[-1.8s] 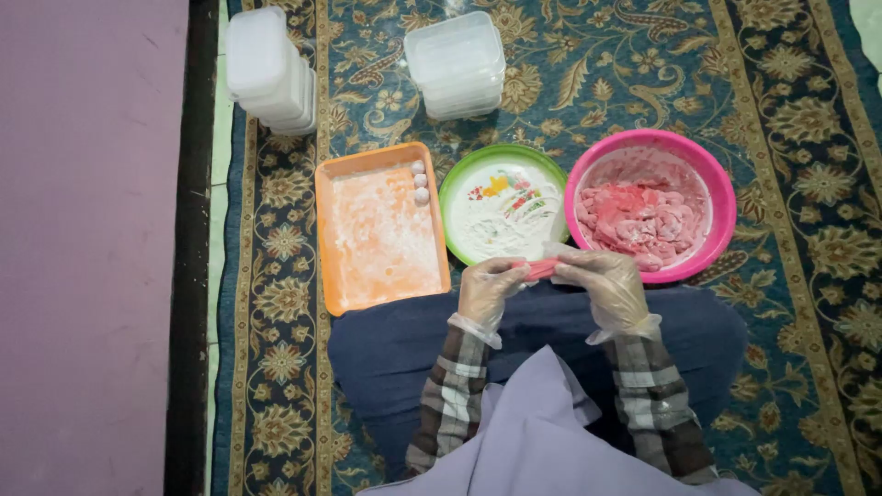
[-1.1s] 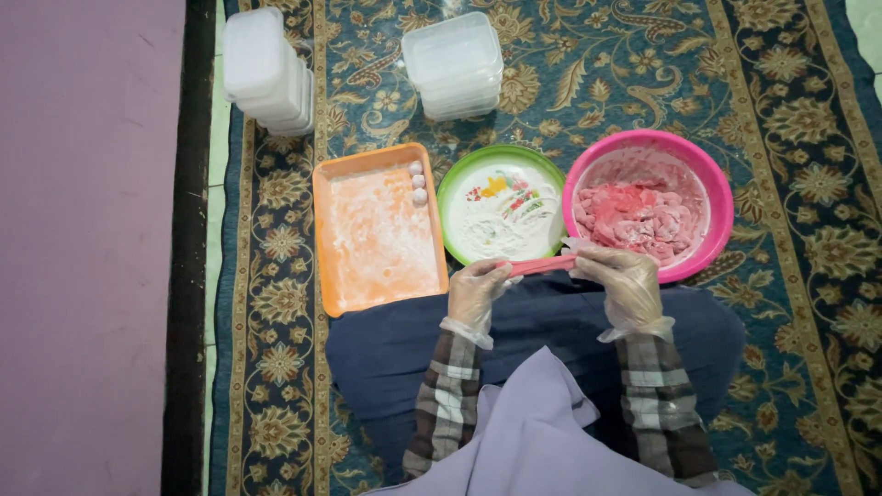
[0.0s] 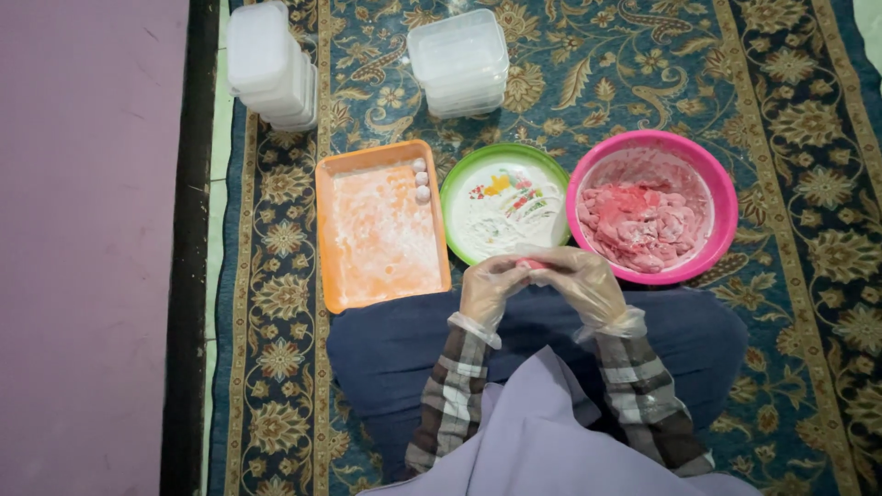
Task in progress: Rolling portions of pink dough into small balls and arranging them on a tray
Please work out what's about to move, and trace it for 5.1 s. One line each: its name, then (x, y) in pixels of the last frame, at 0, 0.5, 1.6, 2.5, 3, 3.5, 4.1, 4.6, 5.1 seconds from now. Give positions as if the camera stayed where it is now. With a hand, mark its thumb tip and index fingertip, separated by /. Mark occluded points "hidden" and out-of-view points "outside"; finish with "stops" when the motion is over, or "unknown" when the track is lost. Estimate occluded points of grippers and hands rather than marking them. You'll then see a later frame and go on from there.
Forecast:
small pink dough ball: (531, 265) (545, 268) (516, 261) (544, 274) (553, 268) (525, 248) (524, 271) (542, 275) (547, 269)
right hand: (521, 274)/(524, 248) (559, 269)/(568, 252) (538, 292)/(528, 246) (555, 275)/(561, 257) (589, 268)/(594, 251) (535, 293)/(525, 252) (523, 281)/(524, 261) (559, 277)/(558, 263) (572, 272)/(574, 254)

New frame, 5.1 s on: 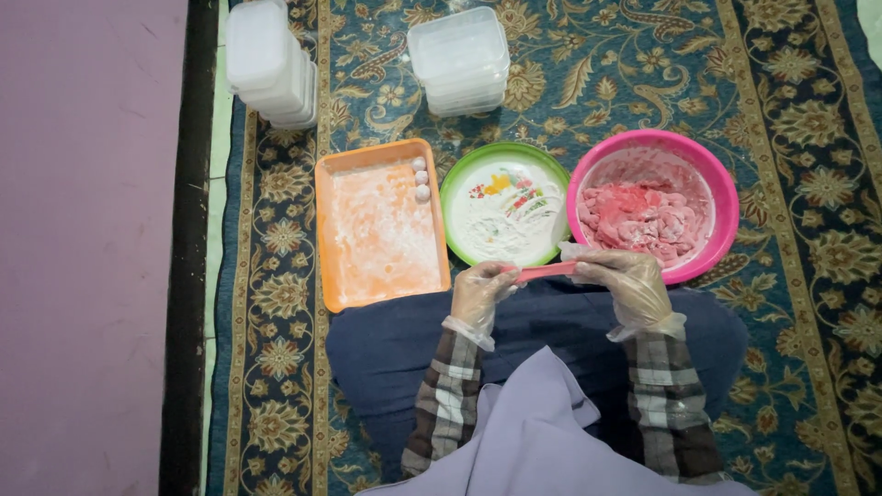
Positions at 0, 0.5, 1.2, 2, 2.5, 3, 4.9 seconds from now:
small pink dough ball: (546, 270) (520, 254) (520, 267) (507, 268) hidden hidden hidden
left hand: (523, 270)/(514, 267) (529, 259)/(520, 252) (505, 261)/(518, 244) (479, 258)/(506, 238) (478, 250)/(511, 232) (490, 266)/(512, 253) (460, 337)/(470, 253)
right hand: (571, 274)/(573, 255) (529, 282)/(525, 251) (512, 274)/(519, 238) (490, 284)/(497, 232) (482, 338)/(488, 270) (490, 287)/(500, 241) (524, 274)/(520, 236)

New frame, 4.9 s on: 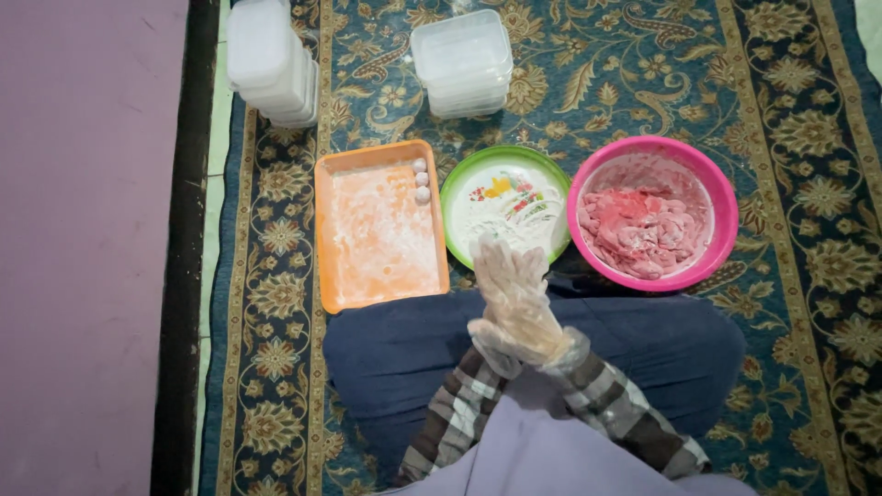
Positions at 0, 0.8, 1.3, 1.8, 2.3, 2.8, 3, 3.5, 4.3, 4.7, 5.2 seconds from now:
small pink dough ball: hidden hidden hidden hidden hidden hidden hidden (515, 283) (510, 283) (506, 296) (505, 306)
left hand: (462, 336)/(473, 252) (473, 258)/(510, 234) (476, 258)/(509, 231) (469, 260)/(499, 237) (479, 266)/(517, 243) (460, 257)/(501, 233) (467, 259)/(509, 236) (461, 258)/(503, 233) (464, 278)/(500, 241) (468, 263)/(508, 241) (471, 258)/(520, 237)
right hand: (525, 274)/(522, 236) (475, 362)/(487, 264) (487, 301)/(500, 230) (483, 365)/(492, 277) (481, 318)/(487, 248) (477, 363)/(485, 271) (470, 359)/(473, 269) (499, 317)/(514, 250) (488, 308)/(497, 234) (488, 344)/(508, 270) (505, 384)/(511, 303)

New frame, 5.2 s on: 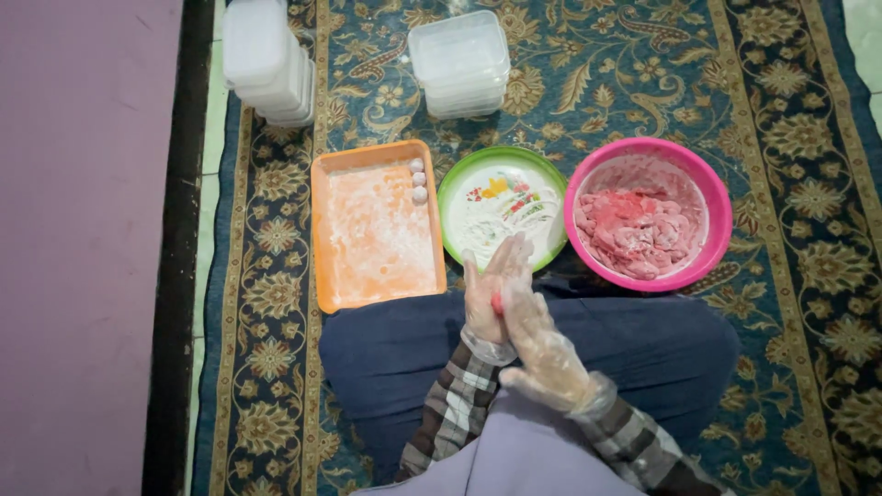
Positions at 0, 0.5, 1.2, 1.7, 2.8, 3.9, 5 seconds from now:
small pink dough ball: (498, 303) hidden hidden (503, 279) hidden hidden (506, 231)
left hand: (464, 255)/(512, 235) (500, 295)/(498, 235) (460, 258)/(500, 234) (466, 261)/(499, 235) (485, 254)/(527, 236) (455, 260)/(487, 245) (494, 257)/(476, 244)
right hand: (498, 380)/(504, 299) (475, 313)/(487, 250) (481, 393)/(491, 301) (488, 308)/(501, 242) (474, 375)/(479, 286) (482, 297)/(478, 269) (537, 241)/(535, 233)

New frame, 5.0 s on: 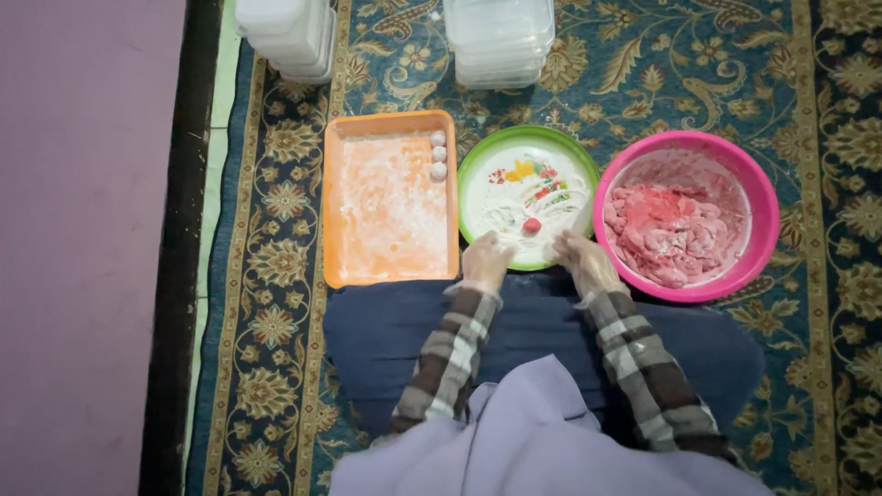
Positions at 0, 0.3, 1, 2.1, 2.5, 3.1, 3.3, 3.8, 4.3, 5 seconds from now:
small pink dough ball: (532, 226) (532, 226) (532, 227) (523, 225) (523, 226) (522, 225) (522, 225) (521, 225) (512, 218) (500, 209)
left hand: (516, 253)/(498, 236) (541, 249)/(512, 227) (539, 229)/(533, 218) (524, 227)/(518, 219) (522, 228)/(518, 217) (514, 217)/(510, 220) (527, 227)/(513, 214) (525, 233)/(519, 215) (519, 219)/(512, 215) (508, 211)/(496, 200)

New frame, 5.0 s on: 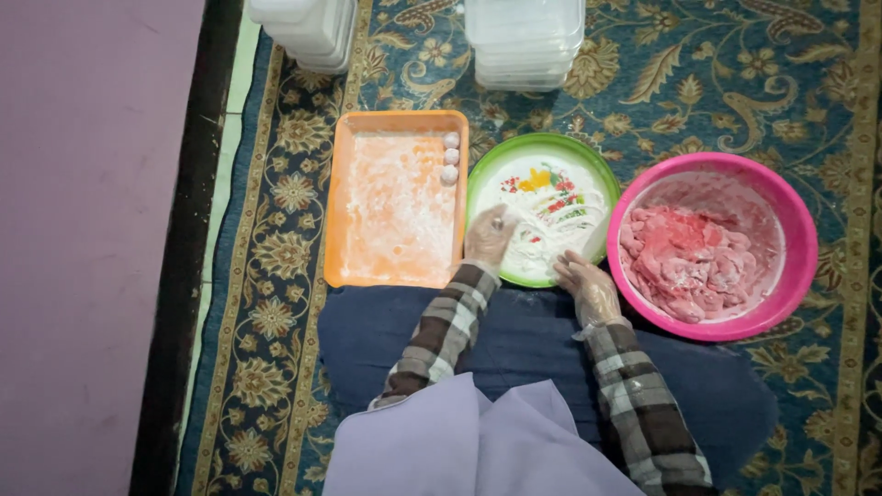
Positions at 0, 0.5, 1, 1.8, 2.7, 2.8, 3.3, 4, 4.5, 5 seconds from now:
small pink dough ball: (509, 219) (452, 194) stops
lump of pink dough: hidden hidden hidden hidden hidden hidden (693, 281) (687, 285) (707, 282) (705, 296)
left hand: (515, 223)/(504, 211) (456, 194)/(452, 193) (458, 190)/(452, 191) (520, 236)/(541, 233) (605, 277)/(598, 265) (628, 282)/(619, 269) (679, 304)/(698, 274) (659, 276)/(678, 271) (661, 282)/(686, 270) (675, 297)/(706, 277)
right hand: (575, 269)/(568, 255) (575, 270)/(570, 255) (571, 269)/(570, 255) (532, 272)/(533, 264) (659, 282)/(687, 255) (647, 284)/(672, 254) (685, 282)/(684, 268) (676, 291)/(697, 272) (712, 302)/(729, 266) (683, 292)/(692, 282)

